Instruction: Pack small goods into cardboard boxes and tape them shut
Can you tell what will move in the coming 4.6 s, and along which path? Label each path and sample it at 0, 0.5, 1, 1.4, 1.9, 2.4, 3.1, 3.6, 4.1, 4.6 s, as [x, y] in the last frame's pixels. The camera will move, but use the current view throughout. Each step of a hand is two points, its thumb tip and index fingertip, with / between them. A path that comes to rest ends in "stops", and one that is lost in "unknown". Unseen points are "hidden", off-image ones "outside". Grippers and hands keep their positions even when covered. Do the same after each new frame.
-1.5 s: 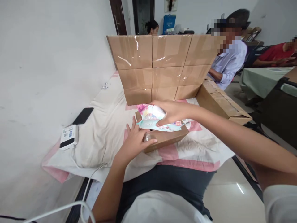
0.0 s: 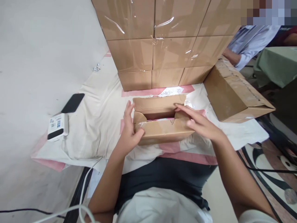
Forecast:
white tape dispenser: [194, 106] [194, 106] [191, 111] [191, 111] [189, 109] [190, 107] [191, 108] [194, 111] [196, 111] [200, 114]
left hand: [140, 127]/[135, 104] [157, 133]/[157, 121] [158, 134]/[156, 122] [158, 133]/[154, 121] [159, 134]/[154, 120] [158, 134]/[153, 120] [158, 132]/[153, 120] [167, 137]/[165, 125] [206, 131]/[194, 116] [206, 133]/[197, 115]
right hand: [186, 119]/[179, 104] [194, 109]/[183, 109] [192, 106]/[192, 112] [189, 107]/[191, 112] [187, 107]/[190, 110] [193, 105]/[192, 110] [195, 107]/[196, 110] [198, 109]/[198, 113] [195, 110]/[197, 113] [195, 109]/[196, 112]

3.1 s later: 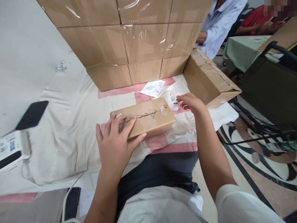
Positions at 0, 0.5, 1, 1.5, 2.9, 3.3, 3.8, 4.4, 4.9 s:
white tape dispenser: [172, 100] [174, 103] [175, 102] [178, 105] stops
left hand: [141, 132]/[134, 120] [150, 136]/[146, 124] [189, 121]/[176, 107] [189, 122]/[179, 106] [185, 108]/[174, 96] [184, 109]/[174, 96] [184, 108]/[174, 95] [185, 108]/[185, 102] [186, 107]/[185, 108]
right hand: [177, 98]/[178, 101] [179, 100]/[179, 104] [177, 102]/[179, 104] [177, 100]/[178, 103] [186, 105]/[189, 111] [184, 106]/[187, 111] [185, 107]/[189, 114] [192, 107]/[196, 116] [190, 108]/[193, 116]

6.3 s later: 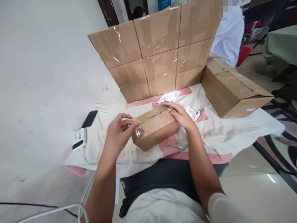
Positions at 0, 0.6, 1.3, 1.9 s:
left hand: [138, 123]/[131, 121] [131, 124]/[123, 124] [136, 127]/[130, 113] [137, 131]/[127, 109]
right hand: [167, 109]/[162, 104] [169, 108]/[162, 106] [171, 109]/[164, 109] [170, 109]/[164, 109]

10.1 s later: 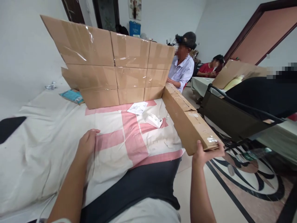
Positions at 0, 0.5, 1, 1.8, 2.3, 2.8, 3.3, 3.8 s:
small cardboard box: [197, 131] [189, 118] [185, 112] stops
small cardboard box: hidden [68, 79] [68, 79] [70, 73] [58, 77] outside [87, 113] [104, 143]
blue snack packet: [73, 97] [73, 97] [73, 97] [74, 93] [62, 97] [19, 112] [72, 147] [36, 102]
left hand: [94, 132]/[99, 132] [99, 132]/[102, 134] [96, 128]/[98, 130] [64, 96]/[65, 96] [53, 90]/[59, 97] [0, 99]/[17, 114] [55, 141]/[58, 137] [48, 106]/[35, 93]
right hand: [199, 142]/[220, 142] [188, 125]/[204, 123] [175, 109]/[193, 105] [63, 83]/[70, 69] [59, 90]/[64, 88] [8, 99]/[18, 97] [87, 133]/[94, 122] [125, 135]/[128, 138]

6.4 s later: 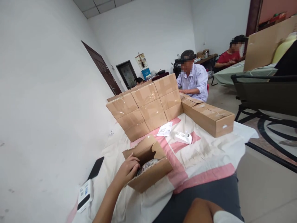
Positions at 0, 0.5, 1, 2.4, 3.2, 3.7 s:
left hand: [137, 165]/[139, 170] [136, 164]/[139, 170] [135, 165]/[138, 168] [150, 168]/[148, 155] [194, 158]/[187, 142] [192, 144]/[176, 132]

